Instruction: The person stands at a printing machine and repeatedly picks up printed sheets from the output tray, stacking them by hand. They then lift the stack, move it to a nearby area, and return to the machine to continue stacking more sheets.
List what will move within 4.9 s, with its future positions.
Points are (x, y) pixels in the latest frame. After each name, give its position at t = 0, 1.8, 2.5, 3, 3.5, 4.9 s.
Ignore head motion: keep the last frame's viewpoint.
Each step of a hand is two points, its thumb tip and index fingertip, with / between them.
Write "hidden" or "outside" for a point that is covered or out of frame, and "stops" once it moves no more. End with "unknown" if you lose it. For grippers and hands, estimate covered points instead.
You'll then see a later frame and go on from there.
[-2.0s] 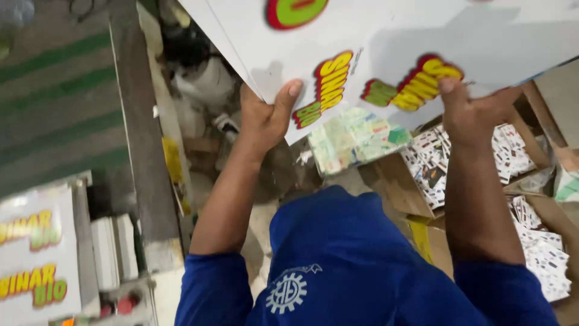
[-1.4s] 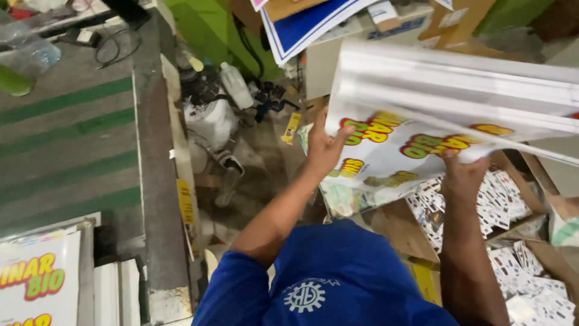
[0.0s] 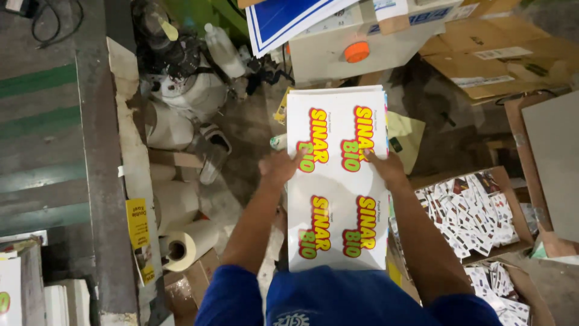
stack of SINAR BIO printed sheets: (337, 179) (330, 238) (324, 213) (319, 216) (321, 207) (353, 173)
left hand: (304, 146)/(288, 149) (295, 275)/(293, 259) (291, 218)/(299, 208) (295, 196)/(298, 189) (289, 197)/(278, 190) (308, 178)/(307, 170)

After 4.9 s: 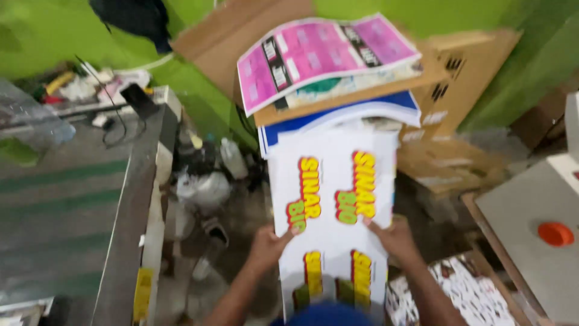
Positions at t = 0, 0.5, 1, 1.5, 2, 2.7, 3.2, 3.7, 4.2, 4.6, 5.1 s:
stack of SINAR BIO printed sheets: (333, 226) (370, 259) (330, 230) (368, 223) (355, 220) (344, 229) (355, 224) (365, 223) (351, 222) (359, 210) (358, 210)
left hand: (297, 232)/(296, 226) (294, 260)/(283, 228) (284, 257)/(274, 237) (303, 266)/(283, 229) (288, 256)/(278, 235) (291, 237)/(286, 218) (288, 255)/(275, 228) (281, 249)/(274, 227) (278, 234)/(269, 207) (290, 227)/(281, 204) (286, 230)/(284, 212)
right hand: (366, 226)/(369, 226) (387, 263)/(390, 252) (377, 260)/(383, 249) (378, 260)/(383, 248) (373, 255)/(379, 242) (377, 236)/(379, 229) (389, 266)/(390, 255) (402, 263)/(400, 262) (384, 240)/(386, 231) (388, 227)/(395, 216) (392, 236)/(391, 229)

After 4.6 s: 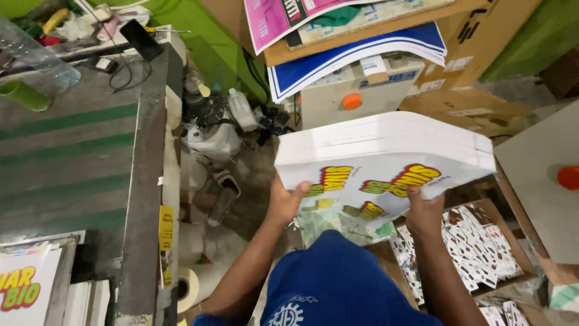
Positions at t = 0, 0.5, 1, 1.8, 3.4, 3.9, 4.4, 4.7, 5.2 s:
stack of SINAR BIO printed sheets: (380, 168) (378, 169) (368, 169) (352, 168) (273, 278) outside outside outside outside
left hand: (307, 185)/(297, 161) (302, 189)/(299, 170) (305, 193)/(298, 175) (298, 198)/(291, 180) (282, 273)/(261, 249) outside outside outside outside
right hand: (410, 185)/(416, 174) (410, 195)/(409, 188) (399, 197)/(408, 180) (381, 197)/(382, 183) unknown

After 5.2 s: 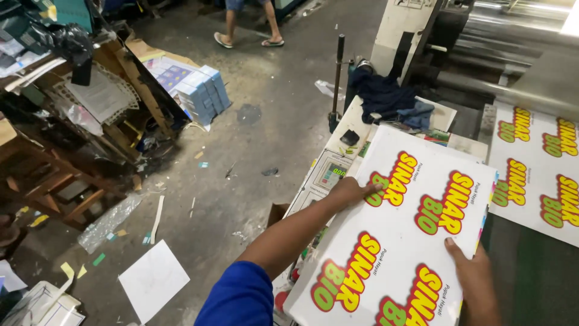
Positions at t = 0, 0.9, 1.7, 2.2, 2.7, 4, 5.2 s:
stack of SINAR BIO printed sheets: (403, 235) (397, 246) (403, 268) (406, 279) (402, 270) stops
left hand: (381, 187)/(354, 198) outside/(359, 303) outside/(373, 316) outside outside (256, 281)/(244, 282) (266, 278)/(252, 277)
right hand: (448, 239)/(454, 232) (443, 233)/(455, 225) outside outside outside outside outside

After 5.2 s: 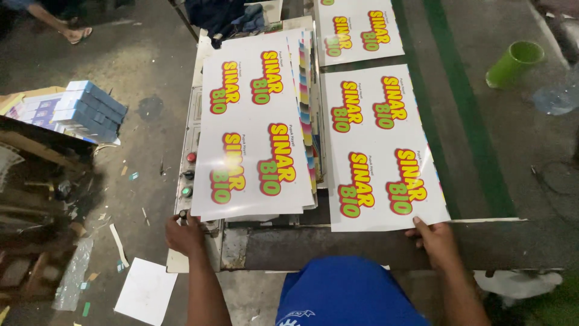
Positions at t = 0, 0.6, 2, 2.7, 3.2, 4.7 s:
SINAR BIO printed sheet: (380, 148) (381, 132) (349, 35) stops
SINAR BIO printed sheet: (250, 125) (250, 125) (284, 143) (356, 144) (391, 160) (385, 160)
left hand: (189, 212)/(178, 218) (183, 212)/(170, 217) (318, 224)/(316, 215) (173, 210)/(163, 210) (190, 213)/(181, 217) (187, 216)/(180, 220)
right hand: (415, 219)/(413, 217) (407, 192)/(405, 192) (355, 223)/(346, 215) (413, 217)/(409, 214) (443, 239)/(440, 235) (435, 241)/(434, 236)

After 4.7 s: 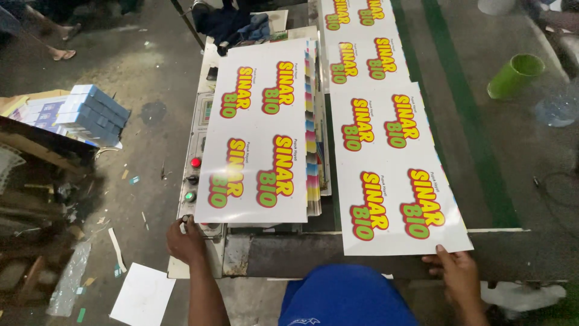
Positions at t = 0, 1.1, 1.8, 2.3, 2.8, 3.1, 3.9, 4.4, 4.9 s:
SINAR BIO printed sheet: (391, 165) (383, 124) (374, 46) stops
SINAR BIO printed sheet: (256, 129) (257, 132) (267, 136) (285, 141) (310, 146) (380, 146) (382, 138) (377, 106) (377, 106)
SINAR BIO printed sheet: hidden hidden hidden (229, 155) (229, 155) (229, 155) (262, 134) (248, 123) (292, 150)
left hand: (190, 218)/(183, 221) (266, 217)/(266, 211) (303, 204)/(302, 194) (343, 238)/(346, 220) (317, 224)/(315, 211) (292, 227)/(279, 200) (274, 215)/(267, 215) (233, 198)/(234, 196) (351, 233)/(348, 217)
right hand: (439, 248)/(438, 243) (414, 190)/(413, 184) (359, 213)/(353, 201) (359, 211)/(352, 207) (388, 205)/(383, 201) (438, 223)/(432, 219) (423, 203)/(421, 199) (412, 213)/(413, 203) (356, 221)/(349, 214)

